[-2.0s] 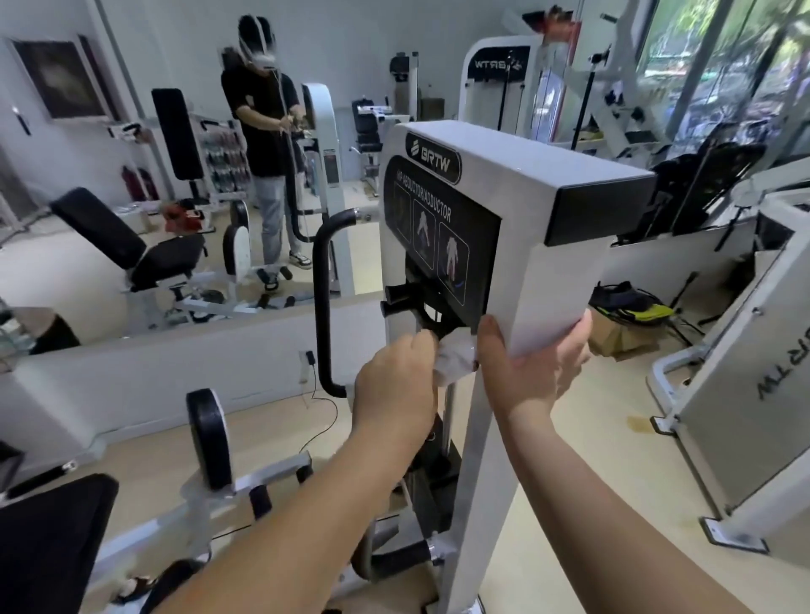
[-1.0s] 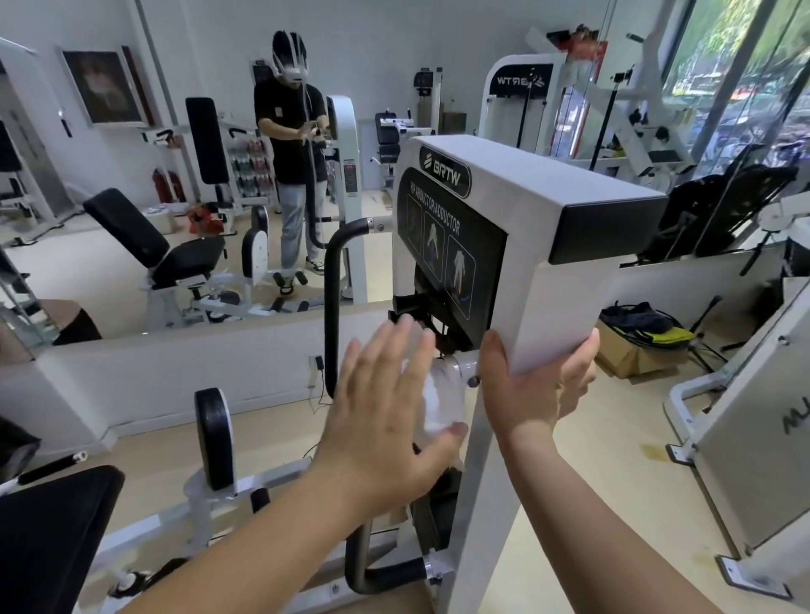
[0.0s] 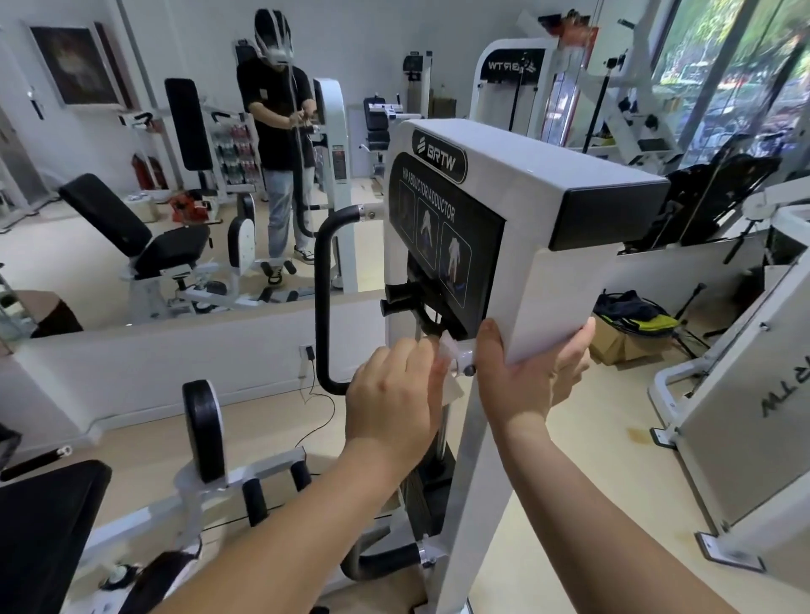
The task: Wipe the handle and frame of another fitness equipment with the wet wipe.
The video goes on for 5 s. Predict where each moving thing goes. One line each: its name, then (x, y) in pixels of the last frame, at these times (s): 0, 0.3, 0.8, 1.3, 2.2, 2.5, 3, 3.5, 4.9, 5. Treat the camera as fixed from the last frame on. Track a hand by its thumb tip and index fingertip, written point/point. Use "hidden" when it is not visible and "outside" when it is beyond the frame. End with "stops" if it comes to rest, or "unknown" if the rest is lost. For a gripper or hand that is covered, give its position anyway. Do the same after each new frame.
white wet wipe: (449, 370) (390, 401) (396, 379) (366, 407) (379, 435) (366, 454) (362, 470) (357, 462) (311, 516) (311, 542)
left hand: (432, 352)/(426, 375) (412, 340)/(421, 368) (374, 347)/(396, 369) (349, 375)/(366, 412) (357, 382)/(383, 403) (350, 400)/(380, 426) (351, 427)/(376, 454) (351, 411)/(379, 445) (310, 445)/(334, 460) (322, 492)/(348, 489)
right hand: (486, 325)/(588, 318) (488, 322)/(591, 316) (446, 403)/(449, 342) (442, 384)/(443, 346) (444, 381)/(445, 348) (442, 384)/(445, 347) (442, 386)/(444, 346) (443, 386)/(443, 347) (369, 477)/(405, 456) (345, 489)/(320, 501)

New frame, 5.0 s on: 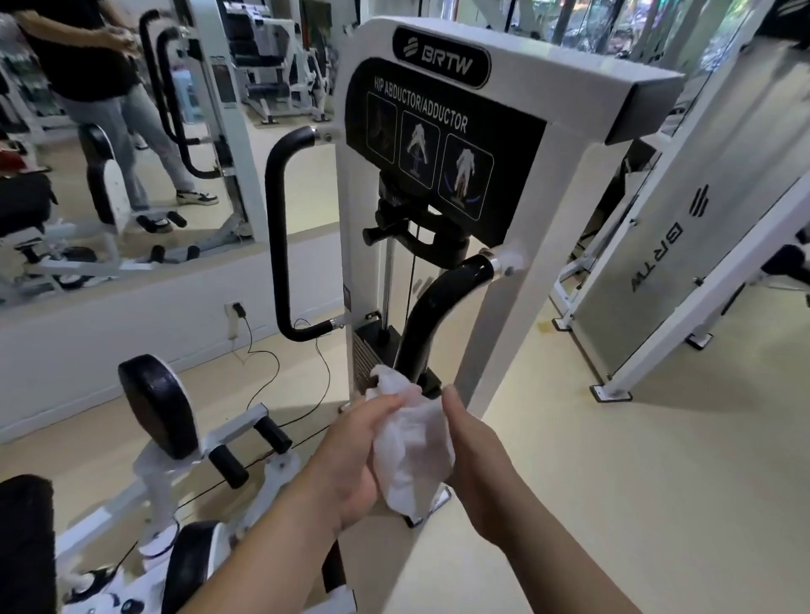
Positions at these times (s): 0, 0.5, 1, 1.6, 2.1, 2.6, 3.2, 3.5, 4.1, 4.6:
white wet wipe: (411, 446) (417, 452) (439, 352) (393, 360) (393, 373) (441, 348) (382, 372) (379, 375) (382, 373) (386, 365)
left hand: (414, 402)/(420, 398) (417, 418)/(421, 411) (373, 397)/(376, 388) (365, 431)/(373, 424) (381, 422)/(388, 408) (371, 410)/(381, 397) (367, 430)/(374, 416) (375, 426)/(378, 414) (376, 409)/(381, 395) (363, 430)/(371, 414)
right hand: (436, 393)/(404, 413) (443, 413)/(411, 429) (412, 367)/(409, 338) (404, 388)/(397, 357) (400, 395)/(390, 373) (429, 363)/(423, 341) (405, 397)/(396, 364) (393, 418)/(387, 381) (386, 425)/(388, 386) (390, 419)/(399, 381)

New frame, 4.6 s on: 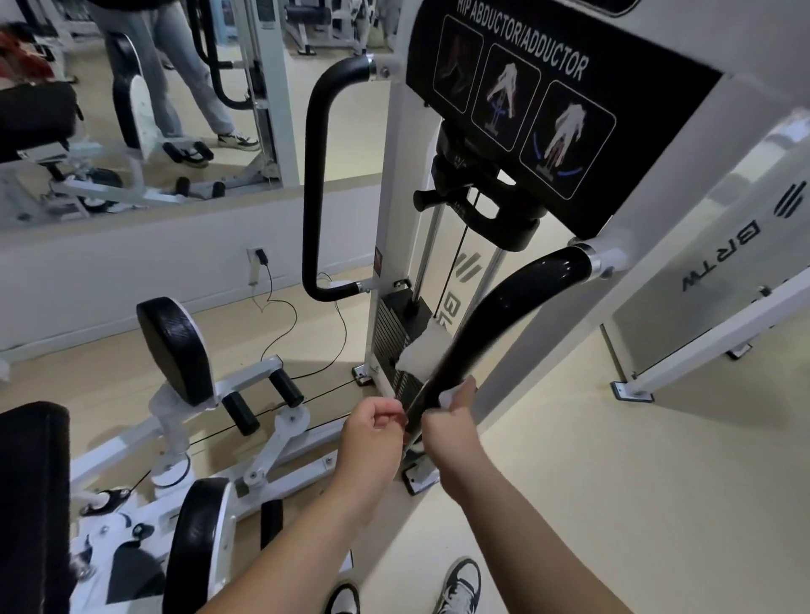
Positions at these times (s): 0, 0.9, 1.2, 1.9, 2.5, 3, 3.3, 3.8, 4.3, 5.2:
white wet wipe: (428, 356) (426, 359) (404, 391) (419, 494) (434, 498) (428, 401) (418, 403) (425, 420) (420, 430) (423, 487)
left hand: (394, 423)/(404, 408) (380, 436)/(393, 421) (391, 442)/(402, 427) (378, 465)/(389, 451) (403, 469)/(416, 476) (438, 414)/(448, 383) (430, 417)/(420, 386) (424, 436)/(427, 391) (419, 437)/(422, 407) (414, 471)/(424, 459)
right hand: (426, 418)/(440, 375) (445, 407)/(443, 365) (416, 439)/(410, 402) (414, 472)/(406, 465) (438, 457)/(436, 459) (459, 431)/(451, 420) (470, 441)/(456, 423) (448, 444)/(443, 433) (466, 445)/(455, 431) (452, 460)/(448, 467)

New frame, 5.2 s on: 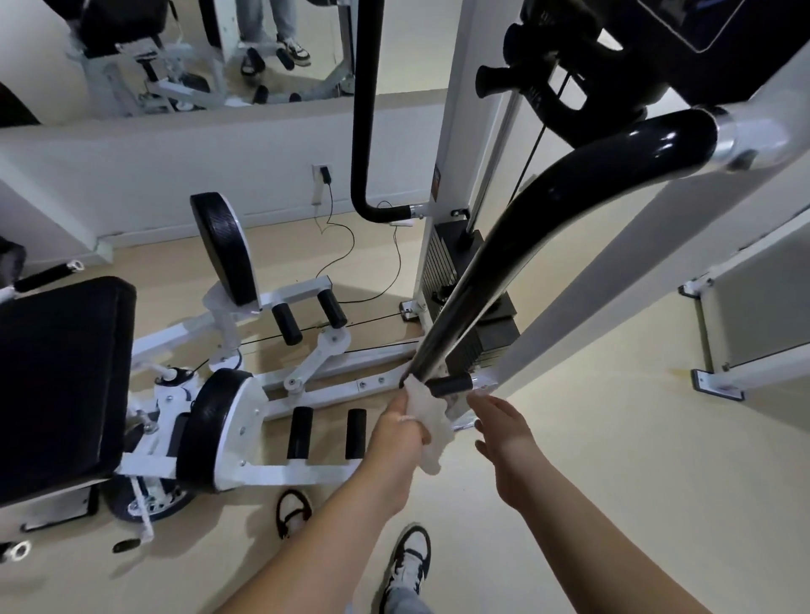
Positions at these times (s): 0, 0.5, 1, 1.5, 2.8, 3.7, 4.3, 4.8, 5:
white wet wipe: (428, 422) (485, 425) (444, 370) (444, 356) (452, 336) (425, 345) (461, 355) (410, 476) (458, 535)
left hand: (421, 403)/(436, 393) (398, 393)/(396, 398) (375, 374)/(384, 376) (382, 378)/(396, 376) (382, 372)/(393, 368) (366, 381)/(382, 375) (360, 396)/(380, 391) (411, 460)/(398, 453) (452, 505)/(474, 516)
right hand: (467, 401)/(461, 408) (519, 400)/(506, 397) (405, 378)/(433, 356) (410, 369)/(437, 345) (426, 360)/(438, 332) (413, 378)/(430, 344) (423, 376)/(444, 332) (418, 469)/(412, 448) (481, 489)/(459, 482)

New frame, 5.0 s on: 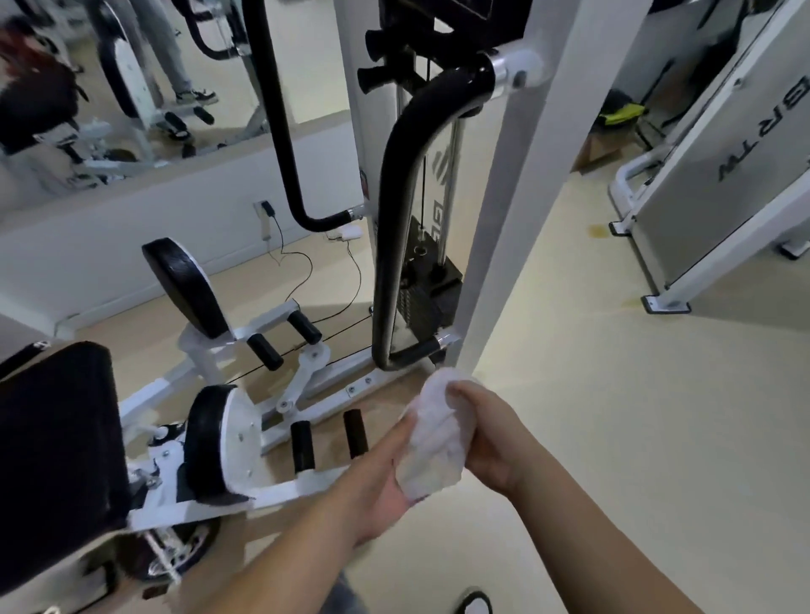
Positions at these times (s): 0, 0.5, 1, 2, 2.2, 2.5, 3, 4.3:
white wet wipe: (435, 434) (409, 432) (369, 337) (394, 356) (399, 349) (397, 354) stops
left hand: (423, 409)/(447, 420) (369, 405)/(378, 420) (378, 341)/(387, 329) (376, 351)/(389, 348) (371, 333)/(387, 338) (366, 344)/(391, 349) (365, 345)/(390, 348) (366, 336)/(391, 351)
right hand: (444, 392)/(428, 395) (460, 383)/(452, 385) (428, 362)/(433, 340) (416, 363)/(427, 341) stops

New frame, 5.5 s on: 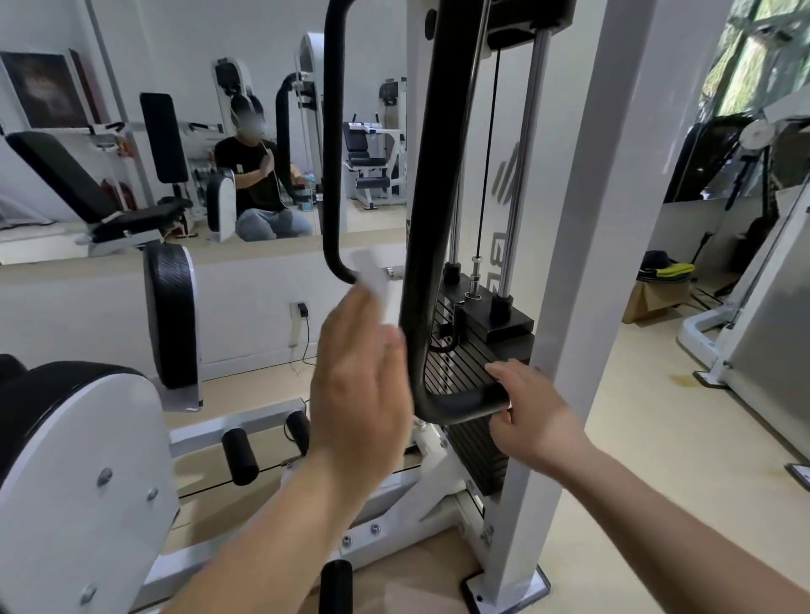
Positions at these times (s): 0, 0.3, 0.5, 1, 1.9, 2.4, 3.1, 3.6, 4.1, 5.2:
white wet wipe: (371, 276) (430, 318) (414, 372) (420, 381) (418, 357) (432, 380) (452, 416) (430, 378) (422, 458) (424, 445)
left hand: (394, 326)/(404, 286) (448, 380)/(436, 347) (453, 422)/(434, 394) (440, 428)/(440, 388) (440, 398)/(422, 392) (489, 411)/(466, 395) (416, 394)/(429, 385) (384, 345)/(417, 347) (398, 417)/(411, 425) (385, 406)/(407, 414)
right hand: (502, 416)/(487, 373) (488, 437)/(483, 377) (486, 437)/(481, 377) (488, 440)/(482, 376) (508, 435)/(483, 376) (493, 419)/(490, 387) (495, 439)/(484, 379) (494, 444)/(486, 380) (491, 445)/(483, 380) (487, 446)/(483, 377)

